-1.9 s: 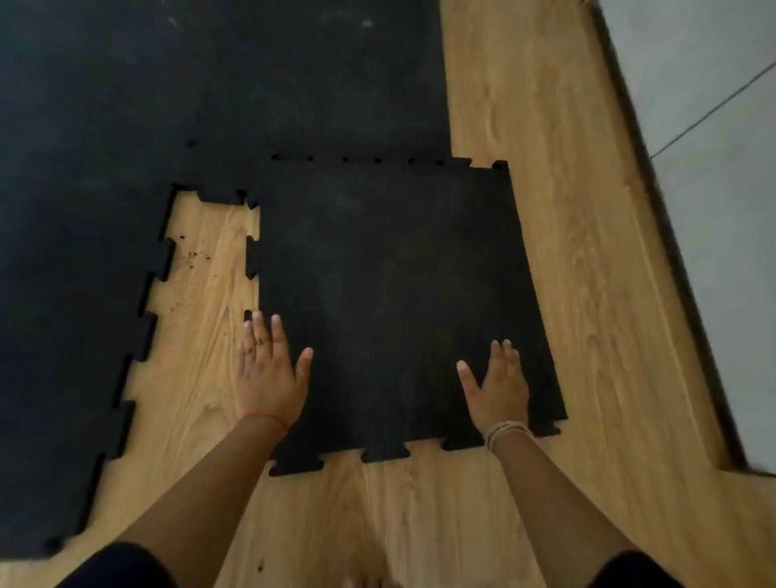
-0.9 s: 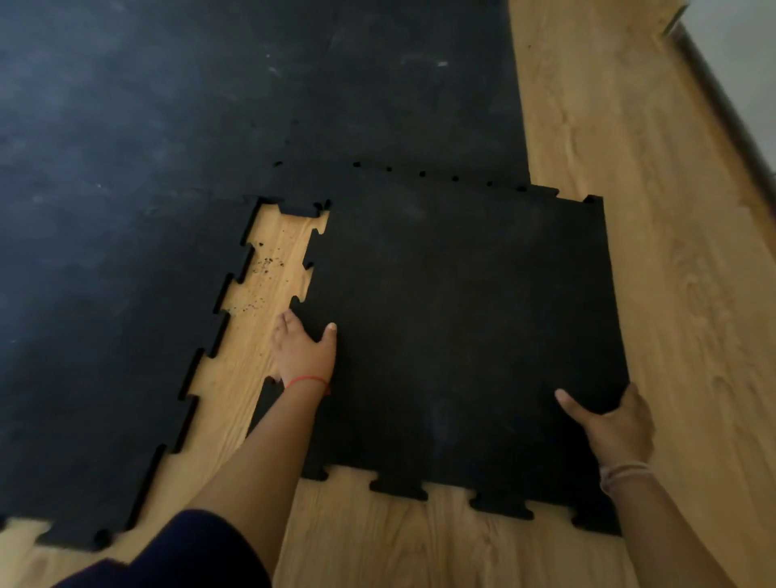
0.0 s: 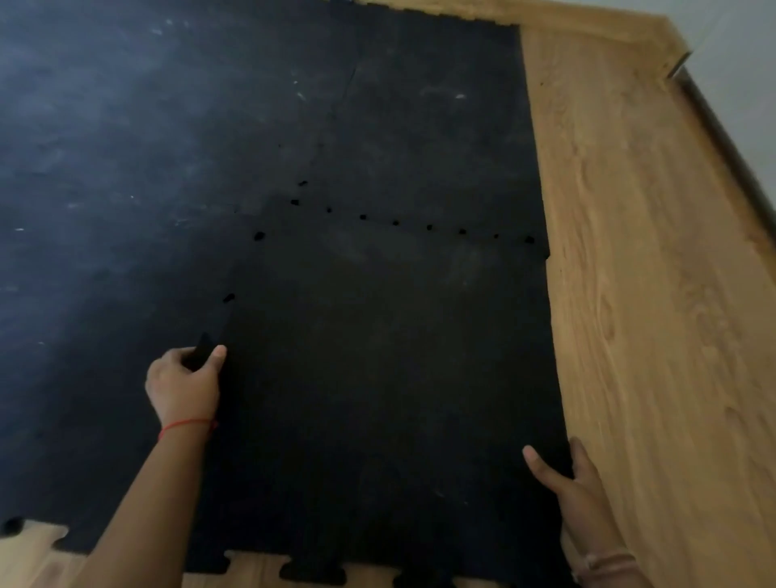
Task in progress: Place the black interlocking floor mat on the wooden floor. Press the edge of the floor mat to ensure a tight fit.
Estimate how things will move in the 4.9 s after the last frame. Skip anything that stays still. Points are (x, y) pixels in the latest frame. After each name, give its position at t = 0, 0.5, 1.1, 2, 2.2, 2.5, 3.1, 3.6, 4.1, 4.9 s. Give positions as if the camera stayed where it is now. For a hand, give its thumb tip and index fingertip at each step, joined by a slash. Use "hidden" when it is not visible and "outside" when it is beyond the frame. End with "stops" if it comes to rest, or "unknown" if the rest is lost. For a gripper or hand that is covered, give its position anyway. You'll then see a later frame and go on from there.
black interlocking floor mat tile: (382, 382) (376, 383) (381, 388) (347, 380) (345, 383) (344, 379) (366, 396) (389, 386) (384, 378) (356, 382)
left hand: (220, 347)/(199, 353) (217, 355)/(186, 365) (213, 372)/(180, 366) (184, 465)/(152, 498) (163, 470)/(135, 497) (174, 473)/(137, 489) (162, 504)/(140, 521) (179, 499)/(147, 513) (175, 505)/(156, 502) (243, 498)/(193, 478)
right hand: (515, 445)/(560, 427) (499, 428)/(533, 426) (354, 318)/(379, 269) (179, 399)/(207, 350) (175, 402)/(216, 353) (201, 392)/(235, 366) (266, 261)/(307, 224) (314, 245)/(354, 213) (329, 248)/(360, 215) (231, 454)/(224, 392)

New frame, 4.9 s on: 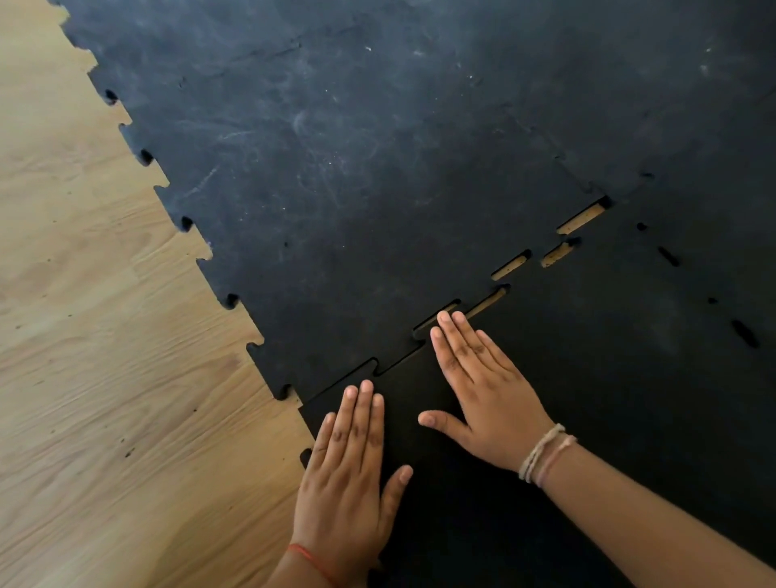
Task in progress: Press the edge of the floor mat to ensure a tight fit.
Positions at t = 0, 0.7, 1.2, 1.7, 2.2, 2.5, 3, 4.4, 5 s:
black interlocking floor mat tile: (618, 473) (618, 476) (618, 476) (618, 471) (596, 474) (583, 466) (563, 467) (591, 468) (585, 469)
left hand: (402, 455)/(370, 392) (396, 443)/(368, 390) (397, 439)/(372, 387) (406, 443)/(377, 387) (463, 382)/(438, 331) (474, 372)/(450, 323) (476, 376)/(457, 319) (437, 382)/(417, 329) (468, 348)/(454, 309)
right hand: (415, 402)/(438, 333) (411, 399)/(440, 336) (414, 387)/(439, 336) (402, 393)/(435, 314) (499, 325)/(548, 278) (529, 309)/(559, 262) (631, 270)/(713, 265) (459, 366)/(459, 315) (509, 309)/(546, 260)

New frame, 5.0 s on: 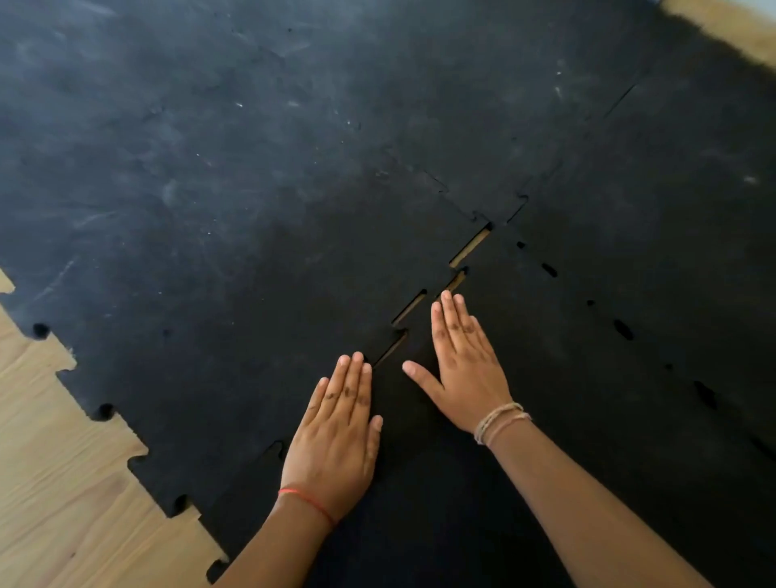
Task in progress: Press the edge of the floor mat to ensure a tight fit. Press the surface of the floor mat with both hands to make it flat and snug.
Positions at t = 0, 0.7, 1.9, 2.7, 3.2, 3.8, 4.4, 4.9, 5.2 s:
black interlocking floor mat tile: (515, 491) (457, 490) (496, 488) (507, 445) stops
left hand: (375, 408)/(359, 366) (458, 397)/(434, 333) (405, 405)/(377, 367) (439, 352)/(418, 325) (512, 275)/(508, 235) (510, 268)/(509, 229) (506, 258)/(504, 233) (506, 270)/(504, 241) (505, 280)/(506, 243)
right hand: (407, 360)/(439, 300) (687, 473)/outside (418, 359)/(408, 311) (466, 305)/(477, 257) (508, 295)/(554, 263) (537, 287)/(597, 272) (537, 281)/(572, 261) (510, 329)/(553, 269) (512, 330)/(549, 271)

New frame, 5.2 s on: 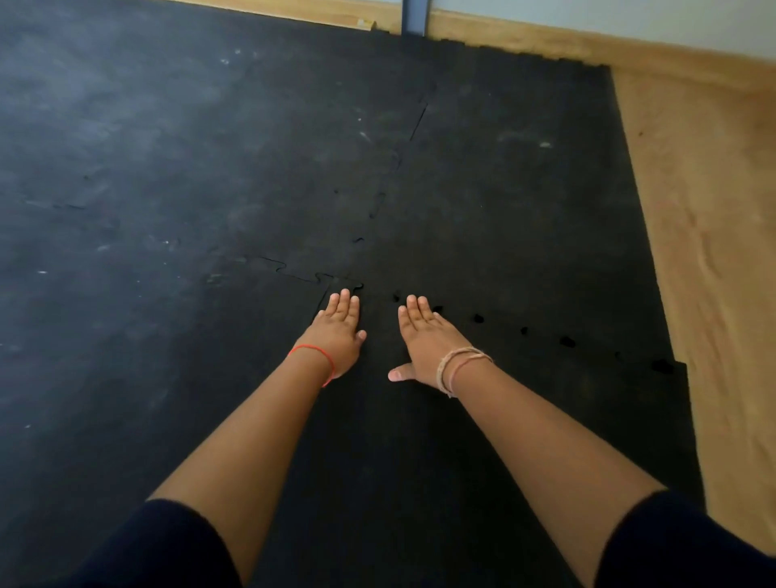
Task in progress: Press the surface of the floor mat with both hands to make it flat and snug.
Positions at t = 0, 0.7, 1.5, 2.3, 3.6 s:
left hand: (362, 327)/(352, 291) (356, 319)/(345, 285) (474, 355)/(465, 318) (516, 364)/(502, 320) (523, 373)/(504, 326)
right hand: (387, 372)/(400, 300) (396, 375)/(441, 305) (477, 386)/(511, 328) (561, 385)/(595, 344) (550, 407)/(597, 354)

